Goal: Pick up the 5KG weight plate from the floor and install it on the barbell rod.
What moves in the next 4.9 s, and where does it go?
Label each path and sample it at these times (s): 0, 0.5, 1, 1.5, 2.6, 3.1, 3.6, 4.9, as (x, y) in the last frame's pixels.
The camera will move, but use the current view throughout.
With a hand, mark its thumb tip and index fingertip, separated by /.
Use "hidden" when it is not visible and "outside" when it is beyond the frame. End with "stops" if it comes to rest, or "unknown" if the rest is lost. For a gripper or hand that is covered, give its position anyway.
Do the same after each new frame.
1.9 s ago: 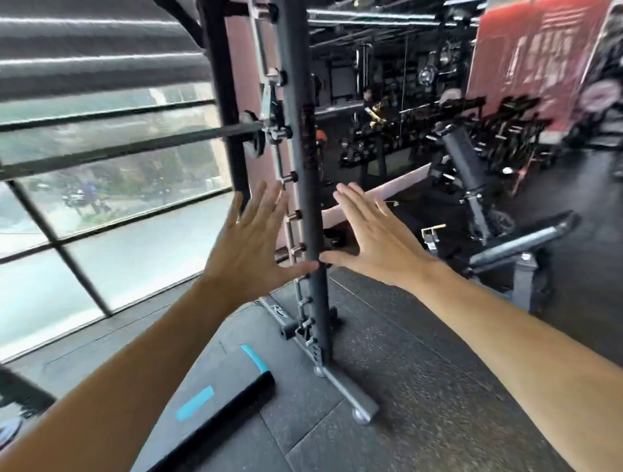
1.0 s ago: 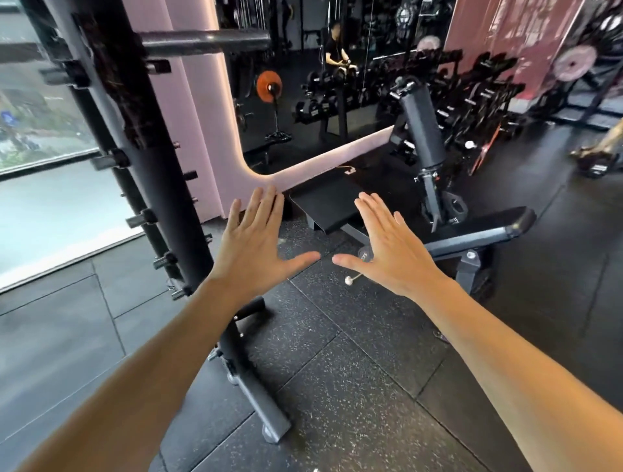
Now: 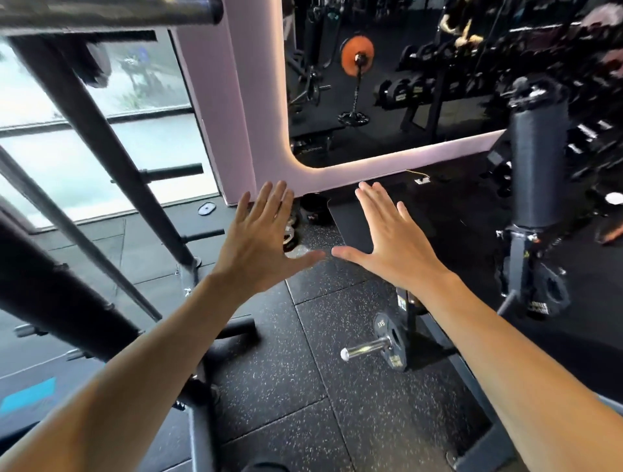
black 5KG weight plate: hidden (280, 235) (280, 235) (280, 235) (280, 235) (279, 236) (276, 223) outside
left hand: (324, 247)/(287, 185) (299, 164)/(273, 126) (299, 140)/(276, 114) (302, 122)/(279, 111) (266, 204)/(262, 203) (278, 234)/(268, 224) (274, 223)/(262, 218) outside
right hand: (332, 243)/(360, 185) (305, 161)/(325, 125) (304, 132)/(318, 108) (307, 116)/(316, 106) (279, 202)/(291, 198) (280, 233)/(296, 230) (278, 221)/(287, 210) outside

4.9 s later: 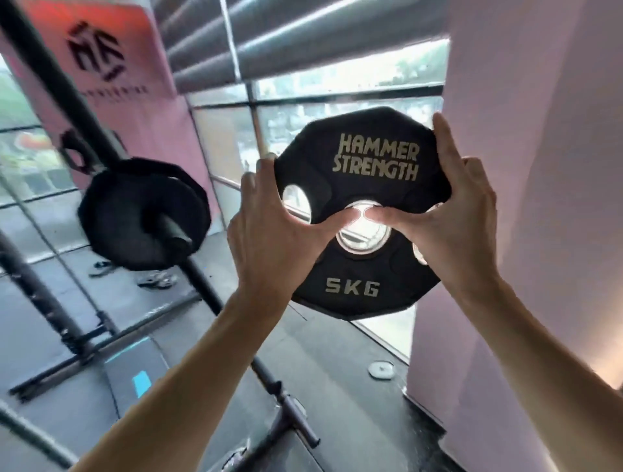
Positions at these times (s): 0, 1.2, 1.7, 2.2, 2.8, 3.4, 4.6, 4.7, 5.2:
black 5KG weight plate: (361, 219) hidden outside outside outside outside hidden hidden hidden

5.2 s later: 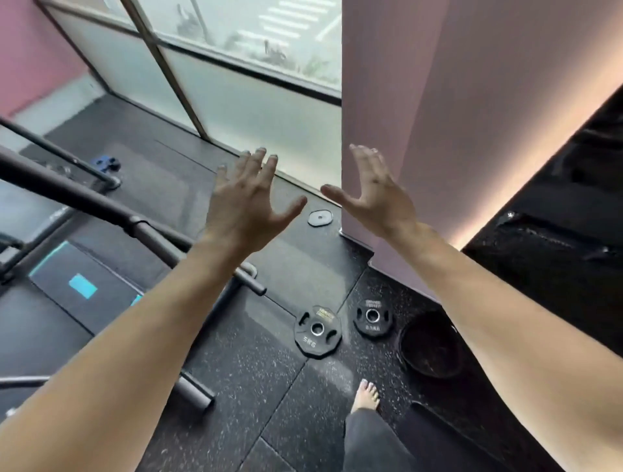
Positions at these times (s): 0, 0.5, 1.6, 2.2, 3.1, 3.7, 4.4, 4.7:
black 5KG weight plate: (317, 330) (317, 330) (316, 325) (318, 328) (319, 263) (223, 32) hidden hidden
left hand: (304, 195)/(270, 153) (302, 242)/(281, 222) (311, 323)/(302, 305) (314, 327)/(300, 306) (314, 259)/(289, 238) (214, 10)/outside unknown
right hand: (324, 182)/(356, 142) (319, 229)/(343, 205) (320, 320)/(341, 309) (320, 326)/(339, 312) (320, 259)/(337, 227) (234, 18)/outside unknown

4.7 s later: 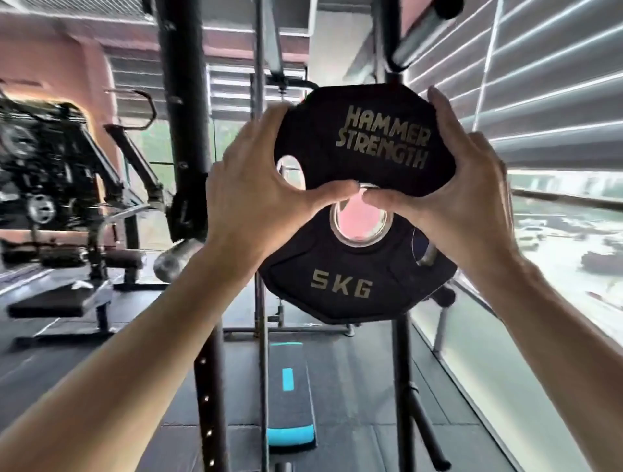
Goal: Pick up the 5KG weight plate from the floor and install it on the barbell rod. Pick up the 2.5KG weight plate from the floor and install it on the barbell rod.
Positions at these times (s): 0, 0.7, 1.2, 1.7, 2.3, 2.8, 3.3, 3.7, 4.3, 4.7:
black 5KG weight plate: (359, 209) (209, 263) (208, 271) (217, 256) (227, 237) (231, 233) (231, 231) (244, 237) (244, 237) hidden
left hand: (353, 180)/(290, 112) (156, 226)/(114, 175) (157, 239)/(122, 192) (174, 247)/(159, 172) (197, 232)/(187, 181) (204, 226)/(200, 180) (203, 219)/(199, 173) (255, 186)/(249, 151) (436, 285)/(412, 230) outside/(605, 315)
right hand: (359, 198)/(430, 91) (178, 245)/(223, 165) (189, 251)/(216, 181) (212, 252)/(215, 181) (224, 239)/(231, 178) (229, 235)/(238, 179) (224, 221)/(241, 178) (257, 188)/(280, 167) (452, 280)/(486, 244) outside

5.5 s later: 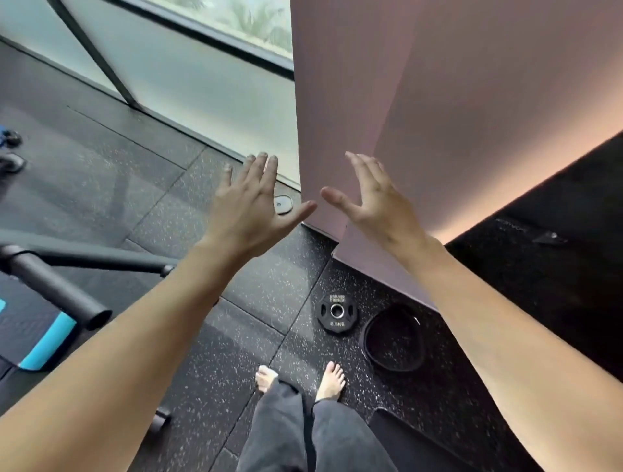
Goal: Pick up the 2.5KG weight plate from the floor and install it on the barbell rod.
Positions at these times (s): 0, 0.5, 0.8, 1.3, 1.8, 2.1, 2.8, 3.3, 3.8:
small black 2.5KG weight plate: (337, 312) (337, 312) (337, 312) (337, 312) (337, 310) (333, 311) (286, 238) (201, 74) hidden
left hand: (314, 201)/(270, 152) (298, 251)/(275, 230) (308, 294)/(294, 285) (329, 311)/(319, 305) (331, 309)/(317, 298) (324, 310)/(315, 300) (280, 235)/(253, 217) (175, 65)/outside unknown
right hand: (326, 185)/(351, 149) (314, 245)/(335, 224) (325, 283)/(340, 267) (338, 307)/(351, 293) (339, 307)/(351, 290) (336, 307)/(343, 291) (288, 231)/(296, 199) (205, 44)/outside unknown

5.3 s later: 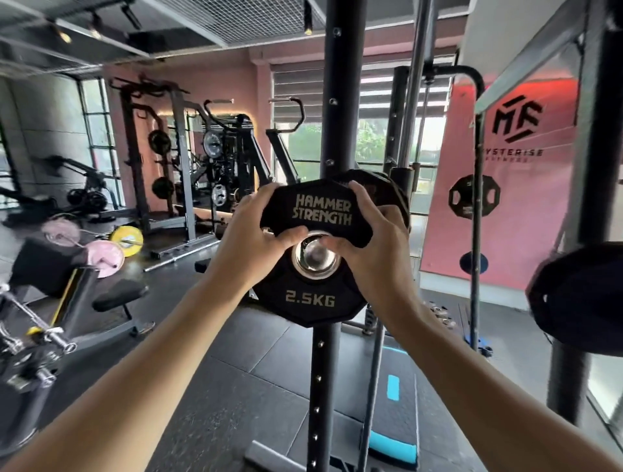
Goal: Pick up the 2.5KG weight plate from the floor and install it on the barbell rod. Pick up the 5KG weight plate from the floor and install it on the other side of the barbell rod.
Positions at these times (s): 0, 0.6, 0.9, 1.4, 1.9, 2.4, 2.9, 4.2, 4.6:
small black 2.5KG weight plate: (316, 254) (319, 254) (329, 243) (340, 232) (342, 230) (334, 232) (334, 232) hidden hidden
left hand: (303, 231)/(284, 189) (308, 239)/(297, 201) (312, 239)/(310, 184) (334, 220)/(329, 182) (331, 236)/(331, 186) (247, 191)/(242, 174) (166, 242)/(153, 212) (209, 209)/(204, 196) (222, 204)/(220, 194)
right hand: (322, 238)/(355, 178) (337, 240)/(352, 192) (359, 264)/(366, 197) (355, 252)/(366, 191) (355, 242)/(368, 191) (249, 163)/(278, 152) (178, 233)/(209, 208) (221, 215)/(239, 202) (230, 207)/(245, 197)

